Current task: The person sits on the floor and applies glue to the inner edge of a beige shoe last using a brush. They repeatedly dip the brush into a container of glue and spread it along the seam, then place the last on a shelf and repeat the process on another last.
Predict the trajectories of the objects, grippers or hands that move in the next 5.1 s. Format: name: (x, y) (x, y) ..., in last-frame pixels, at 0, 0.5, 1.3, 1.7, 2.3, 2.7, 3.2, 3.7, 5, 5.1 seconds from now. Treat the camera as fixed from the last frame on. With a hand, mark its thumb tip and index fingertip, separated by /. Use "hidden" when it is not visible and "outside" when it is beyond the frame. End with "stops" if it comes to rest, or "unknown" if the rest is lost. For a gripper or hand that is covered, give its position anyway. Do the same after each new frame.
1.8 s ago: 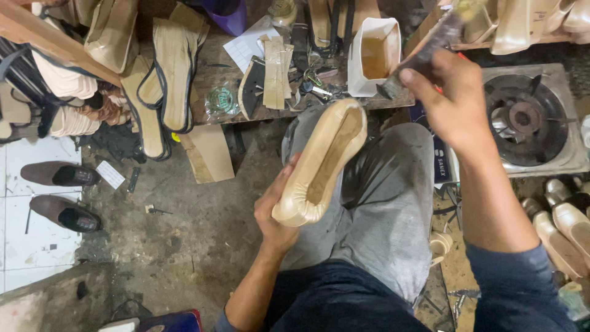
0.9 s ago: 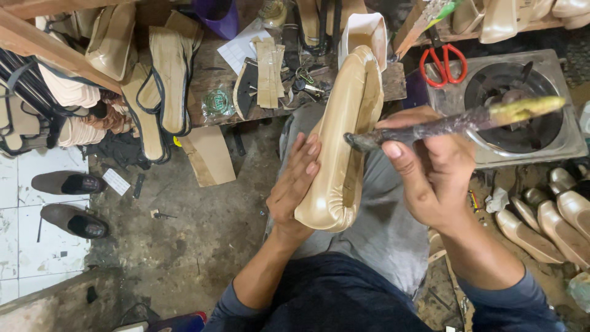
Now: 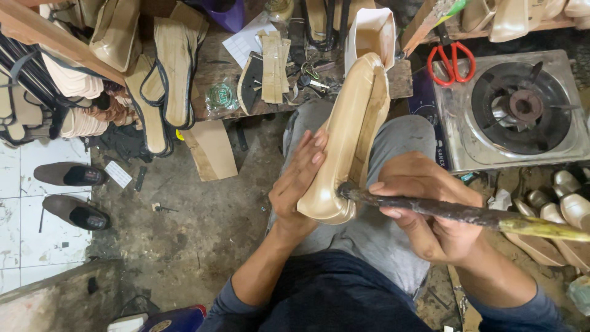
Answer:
dark glue brush with yellow handle tip: (461, 213) (458, 200) (463, 226) (456, 246) (458, 233) (455, 22) (387, 15) (435, 149) (389, 198) (395, 197)
beige covered shoe last: (348, 140) (350, 145) (363, 163) (344, 183) (337, 185) (335, 179) (323, 178) (342, 174) (337, 191) (338, 191)
left hand: (337, 178)/(325, 153) (343, 183)/(327, 152) (354, 196)/(341, 153) (348, 209)/(347, 156) (344, 216)/(344, 176) (291, 155)/(315, 137) (286, 145)/(323, 138) (300, 155)/(324, 142) (307, 155)/(324, 141) (306, 158)/(327, 144)
right hand: (384, 202)/(383, 187) (385, 202)/(384, 189) (389, 205)/(384, 192) (388, 230)/(377, 196) (372, 203)/(379, 180) (414, 53)/(418, 47) (378, 49)/(390, 41) (378, 127)/(396, 109) (361, 171)/(361, 137) (369, 176)/(366, 136)

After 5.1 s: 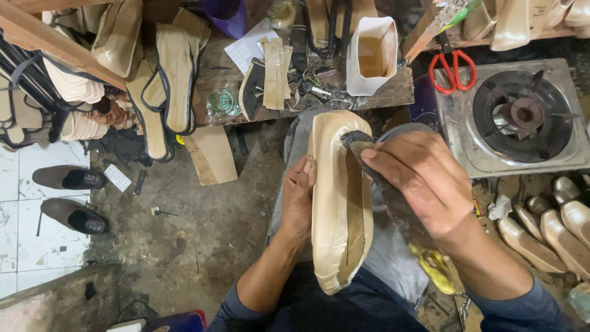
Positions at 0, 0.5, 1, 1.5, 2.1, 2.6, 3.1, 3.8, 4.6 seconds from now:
dark glue brush with yellow handle tip: (400, 210) (407, 204) (400, 211) (404, 202) (401, 224) (390, 229) (391, 244) (362, 242) (373, 222)
beige covered shoe last: (340, 200) (340, 205) (338, 207) (340, 207) (335, 204) (336, 202) (333, 200) (312, 173) (324, 192)
left hand: (308, 167)/(329, 152) (309, 167)/(328, 168) (310, 166)/(332, 162) (311, 162)/(336, 167) (304, 156)/(329, 160) (304, 154)/(330, 152) (298, 151)/(325, 147) (276, 136)/(301, 123) (290, 151)/(314, 136)
right hand: (373, 188)/(371, 149) (372, 177)/(371, 144) (373, 186)/(366, 153) (373, 182)/(368, 145) (375, 203)/(362, 168) (369, 205)/(359, 176) (368, 217)/(355, 191) (345, 223)/(342, 198) (354, 208)/(342, 177)

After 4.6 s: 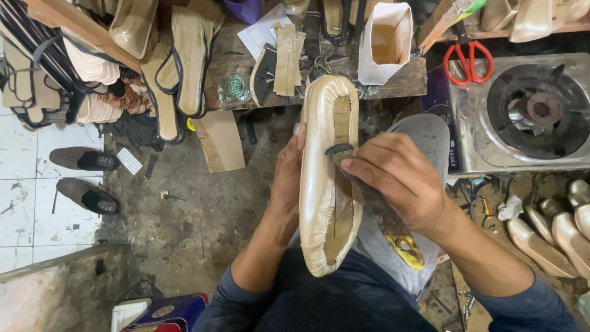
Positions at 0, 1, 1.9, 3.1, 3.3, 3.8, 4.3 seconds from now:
dark glue brush with yellow handle tip: (378, 205) (369, 163) (369, 33) (375, 35) stops
beige covered shoe last: (330, 175) (329, 160) (306, 179) outside outside outside outside
left hand: (298, 133)/(323, 120) (299, 116)/(329, 108) (298, 144)/(320, 135) (297, 147)/(304, 138) (294, 155)/(299, 145) (296, 150)/(300, 142) outside
right hand: (359, 187)/(348, 155) (355, 154)/(353, 135) (398, 65)/(385, 41) outside outside outside outside

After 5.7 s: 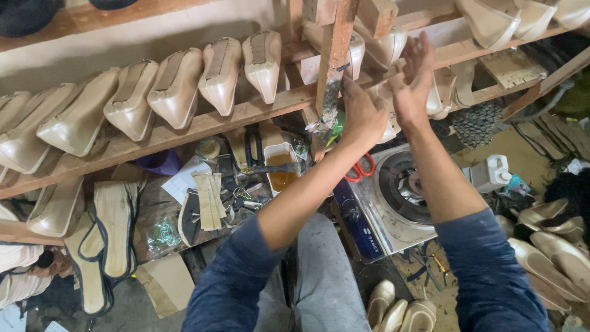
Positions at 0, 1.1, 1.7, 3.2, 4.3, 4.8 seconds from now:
beige covered shoe last with dark toe edging: (489, 21) (447, 136) (234, 316) (269, 300) (280, 314) (264, 258)
tan cardboard strip: hidden hidden hidden (211, 188) (269, 182) (270, 241)
left hand: (382, 90)/(343, 62) (307, 284)/(305, 245) (197, 331)/(244, 294) (215, 200)/(199, 195) (311, 307)/(310, 254) (235, 256)/(218, 241)
right hand: (392, 74)/(425, 30) (477, 145)/(521, 83) (285, 171)/(287, 157) (230, 212)/(231, 206) (285, 199)/(281, 192) (283, 255)/(277, 231)

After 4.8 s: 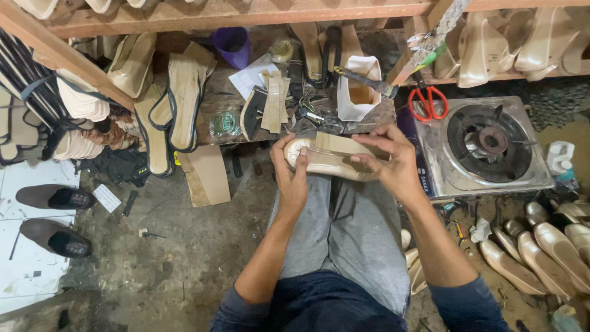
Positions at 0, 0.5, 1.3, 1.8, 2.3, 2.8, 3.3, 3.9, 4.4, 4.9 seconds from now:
dark glue brush with yellow handle tip: (364, 79) (364, 79) (364, 79) (364, 79) (364, 79) (364, 79) (364, 79) (361, 78) (394, 57) (354, 76)
beige covered shoe last with dark toe edging: (336, 158) (340, 159) (343, 156) (337, 157) (334, 159) (323, 165) (325, 158) (310, 167) (306, 191) (308, 191)
tan cardboard strip: (345, 145) (366, 145) (347, 163) (337, 165) (334, 166) (322, 173) (325, 160) (309, 157) (307, 178) (310, 177)
left hand: (303, 152)/(290, 135) (302, 151)/(298, 138) (310, 157)/(294, 141) (322, 161)/(288, 141) (312, 161)/(284, 141) (321, 162)/(264, 124) (341, 171)/(298, 111) (276, 149)/(316, 143) (276, 174)/(316, 168) (280, 177)/(319, 174)
right hand: (353, 160)/(356, 136) (366, 155)/(373, 149) (358, 166)/(350, 166) (351, 162)/(376, 136) (359, 168)/(371, 138) (347, 190)/(352, 166) (336, 188)/(332, 173) (365, 90)/(372, 70) (375, 73)/(378, 64) (357, 95)/(360, 84)

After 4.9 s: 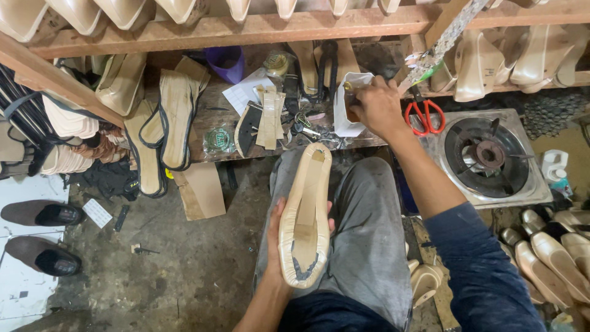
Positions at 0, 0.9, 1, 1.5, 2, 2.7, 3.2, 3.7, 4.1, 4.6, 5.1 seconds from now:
dark glue brush with yellow handle tip: (351, 94) (419, 171) (415, 190) (421, 195) (427, 190) (407, 247) (403, 262) (391, 274) (408, 98) (378, 81) (392, 208)
beige covered shoe last with dark toe edging: (306, 215) (331, 213) (333, 214) (333, 223) (335, 223) (331, 215) (330, 211) (327, 210) (312, 197) (306, 195) (329, 188)
tan cardboard strip: (308, 200) (341, 200) (344, 203) (345, 213) (347, 214) (341, 198) (342, 198) (339, 195) (321, 185) (314, 182) (340, 175)
left hand: (277, 201)/(317, 196) (297, 207)/(313, 170) (299, 211)/(313, 171) (304, 225)/(310, 181) (310, 226)/(313, 181) (302, 218)/(306, 177) (305, 212)/(306, 173) (300, 207)/(304, 172) (285, 201)/(295, 170) (280, 191)/(292, 166) (304, 189)/(311, 155)
right hand: (354, 111)/(357, 100) (372, 171)/(380, 156) (370, 175)/(382, 163) (372, 184)/(377, 170) (375, 183)/(385, 171) (359, 231)/(363, 218) (365, 246)/(360, 225) (356, 251)/(352, 222) (383, 111)/(384, 104) (371, 103)/(385, 99) (354, 202)/(359, 186)

